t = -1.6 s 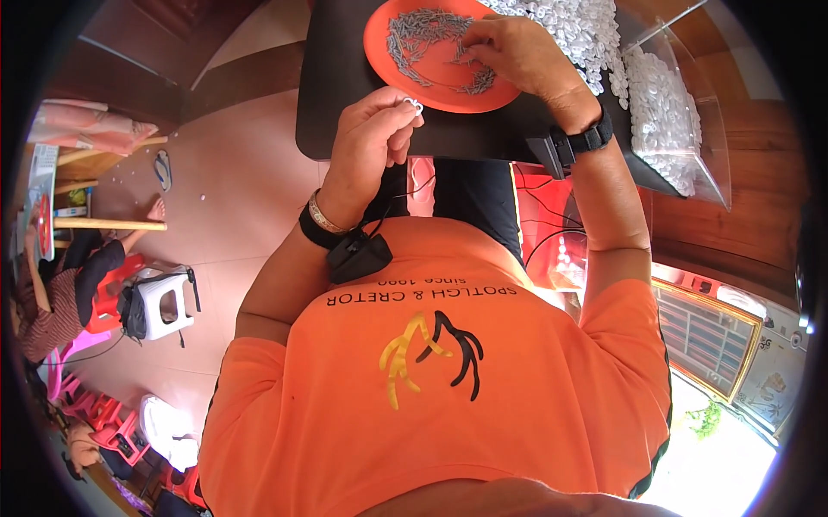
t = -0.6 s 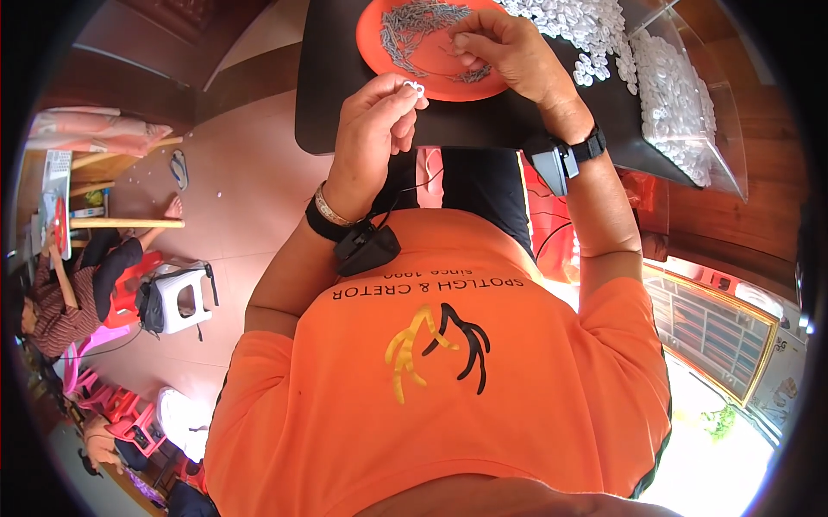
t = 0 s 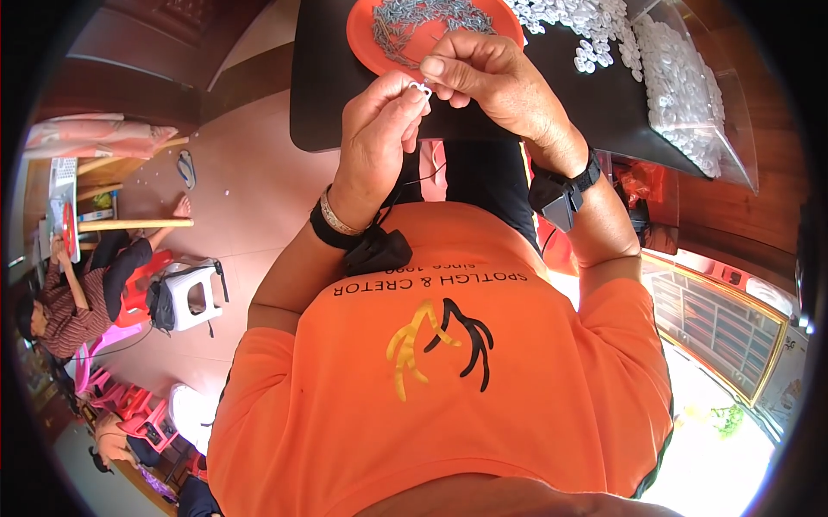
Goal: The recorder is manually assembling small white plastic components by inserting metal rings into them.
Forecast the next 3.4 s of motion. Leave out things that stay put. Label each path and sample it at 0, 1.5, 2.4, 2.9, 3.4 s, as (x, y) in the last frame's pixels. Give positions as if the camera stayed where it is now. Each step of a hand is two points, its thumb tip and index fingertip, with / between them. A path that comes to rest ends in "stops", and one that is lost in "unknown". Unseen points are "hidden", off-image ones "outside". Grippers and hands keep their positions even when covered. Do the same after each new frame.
white plastic hook piece: (420, 89) (409, 91) (367, 77) (353, 82) (352, 81)
small metal pin: (424, 80) (412, 82) (368, 67) (353, 73) (353, 73)
left hand: (415, 88)/(427, 107) (402, 91)/(411, 105) (361, 77)/(373, 91) (347, 82)/(355, 94) (345, 81)/(358, 95)
right hand: (424, 67)/(428, 84) (522, 37)/(528, 31) (530, 29)/(523, 19) (550, 24)/(529, 6) (554, 53)/(550, 44)

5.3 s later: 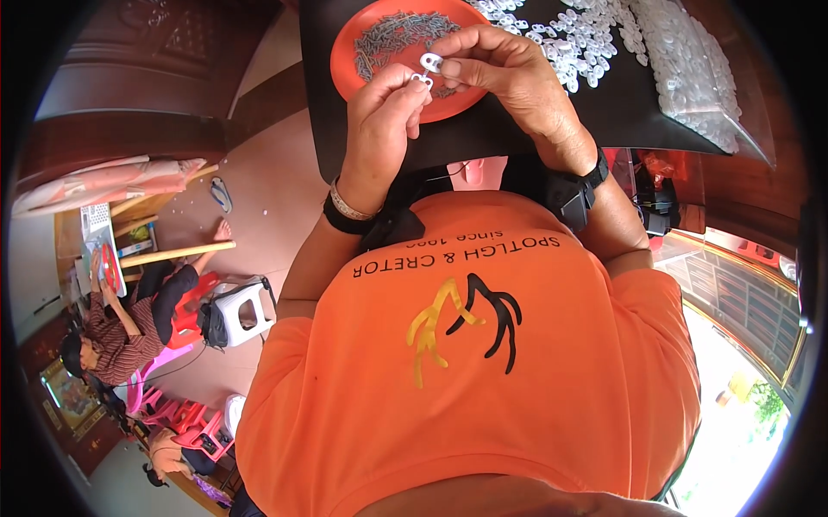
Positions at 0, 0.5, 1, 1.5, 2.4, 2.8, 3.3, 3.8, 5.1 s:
white plastic hook piece: (422, 80) (426, 82) (430, 84) (435, 81) (434, 76) (441, 83) (440, 84) hidden hidden
white oval plastic cap: (431, 62) (432, 65) (433, 76) (439, 73) (437, 70) (443, 75) (440, 78) hidden hidden
left hand: (417, 80)/(428, 101) (423, 83)/(430, 104) (429, 83)/(435, 105) (432, 82)/(440, 101) (425, 70)/(443, 81) (424, 69)/(442, 83) (418, 71)/(443, 81) (422, 79)/(446, 94) (388, 95)/(415, 108)
right hand: (451, 64)/(437, 54) (451, 69)/(437, 58) (448, 82)/(437, 70) (453, 82)/(443, 68) (441, 92)/(441, 69) (444, 94)/(444, 66) (436, 93)/(435, 66) (441, 94)/(450, 84) (542, 21)/(545, 19)

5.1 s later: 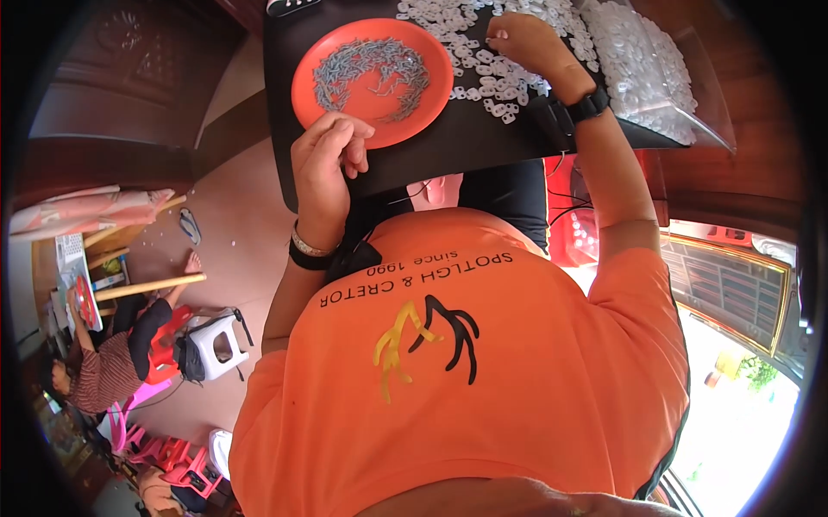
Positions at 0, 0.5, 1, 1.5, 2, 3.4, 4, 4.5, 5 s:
white plastic hook piece: (499, 35) (394, 129) (378, 128) (366, 134) (356, 139) (379, 122) (386, 136) stops
left hand: (343, 123)/(370, 134) (375, 119)/(398, 138) (366, 124)/(382, 141) (358, 135)/(370, 149) (349, 137)/(363, 148) (362, 115)/(382, 125) (378, 135)/(391, 148) stops
right hand: (492, 38)/(496, 36) (407, 129)/(402, 120) (391, 136)/(384, 120) (383, 88)/(373, 79) (376, 81)/(380, 72) (388, 136)/(383, 108) (413, 125)/(400, 113) (401, 70)/(405, 62) (400, 67)/(401, 59)

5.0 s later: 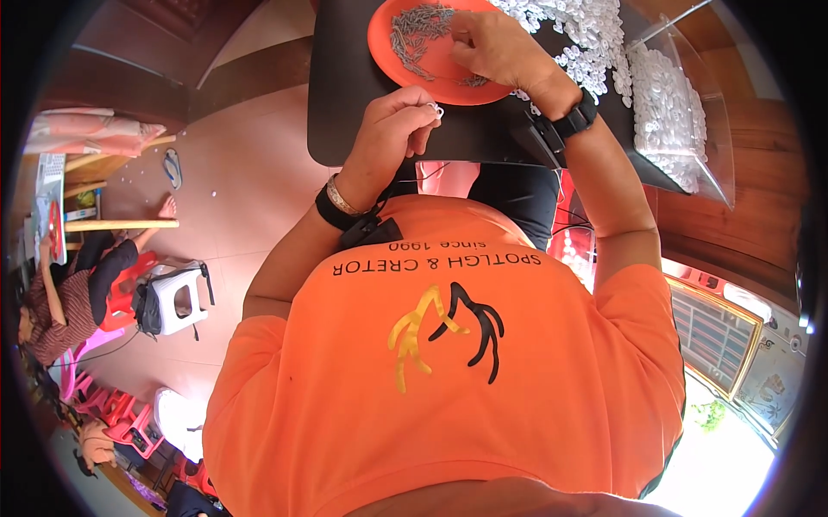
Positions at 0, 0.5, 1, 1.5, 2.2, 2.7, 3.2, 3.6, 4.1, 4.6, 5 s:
white plastic hook piece: (436, 111) (439, 105) (457, 108) (462, 117) (468, 115) (469, 123) (454, 113) (462, 111) (473, 109) (470, 104) (466, 102)
small metal pin: hidden (465, 60) (461, 98) (466, 102) (472, 107) (466, 107) (461, 107) (469, 105) (480, 102) (476, 97) (472, 97)
white oval plastic cap: hidden hidden hidden hidden hidden hidden hidden (552, 95) (529, 82) (501, 87) (476, 93)
left hand: (429, 109)/(433, 124) (434, 107)/(437, 122) (451, 107)/(448, 123) (458, 115)/(452, 130) (468, 115)/(455, 131) (465, 121)/(455, 136) (451, 111)/(444, 127) unknown
right hand: (460, 47)/(462, 41) (480, 60)/(469, 57) (468, 92)/(460, 106) (462, 103)/(461, 107) (481, 102)/(471, 121) (475, 113)/(473, 119) (563, 100)/(561, 91) (552, 95)/(555, 87) (540, 87)/(528, 70) (482, 111)/(469, 91) (487, 97)/(480, 96)

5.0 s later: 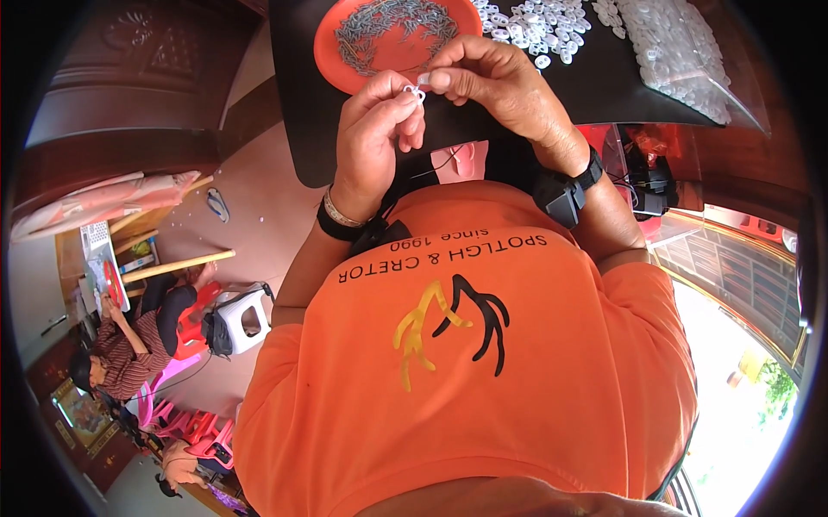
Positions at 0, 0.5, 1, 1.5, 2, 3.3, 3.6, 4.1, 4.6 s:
white plastic hook piece: (414, 93) (414, 96) (416, 99) (420, 98) (415, 92) hidden (430, 105) (433, 111) (437, 112)
white oval plastic cap: (424, 79) (427, 73) (423, 77) (419, 89) (415, 82) (425, 108) (431, 98) (432, 105) (437, 105)
left hand: (405, 92)/(412, 108) (410, 96)/(409, 115) (412, 100)/(413, 115) (414, 101)/(414, 116) (405, 92)/(419, 103) (404, 99)/(426, 112) (408, 95)/(431, 109) (413, 101)/(430, 116) (417, 99)/(435, 115)
right hand: (435, 79)/(431, 80) (430, 65)/(430, 76) (424, 69)/(428, 82) (423, 80)/(426, 91) (422, 103)/(412, 80) (419, 121)/(428, 103) (422, 118)/(429, 94) (428, 123)/(441, 111) (430, 132)/(441, 97)

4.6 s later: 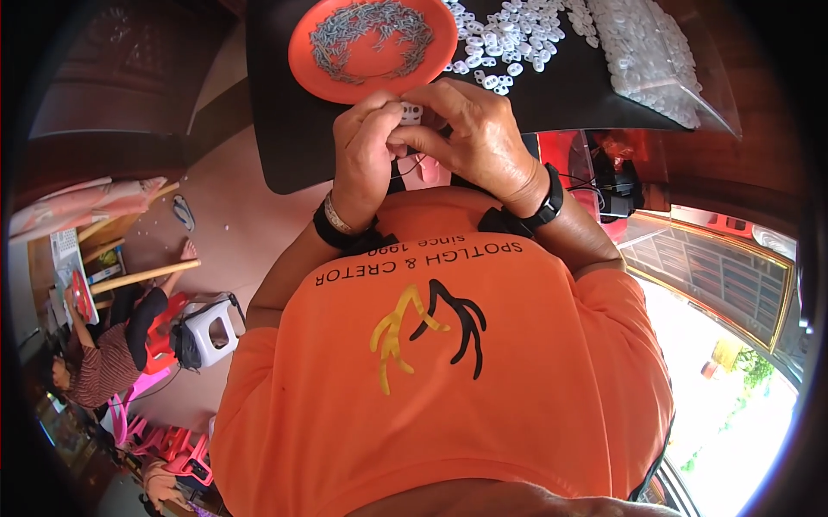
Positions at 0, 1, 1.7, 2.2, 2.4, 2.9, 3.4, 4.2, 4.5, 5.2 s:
white plastic hook piece: (410, 118) (429, 118) hidden hidden hidden hidden hidden hidden hidden hidden
white oval plastic cap: (410, 111) (429, 114) hidden hidden hidden hidden hidden hidden hidden hidden
white plastic hook piece: hidden hidden hidden hidden hidden (407, 101) (369, 99) (167, 216) (178, 280) (204, 238)
left hand: (390, 104)/(408, 121) (401, 107)/(413, 130) (386, 111)/(404, 132) (388, 118)/(404, 137) (391, 117)/(407, 136) (398, 107)/(407, 124) (375, 102)/(380, 113) (165, 230)/(171, 220) (174, 287)/(180, 284) (191, 283)/(199, 281)
right hand: (403, 137)/(415, 103) (416, 132)/(427, 109) (632, 6)/outside (492, 56)/(493, 51) (488, 50)/(489, 45) (421, 102)/(408, 89) (391, 101)/(370, 90) unknown

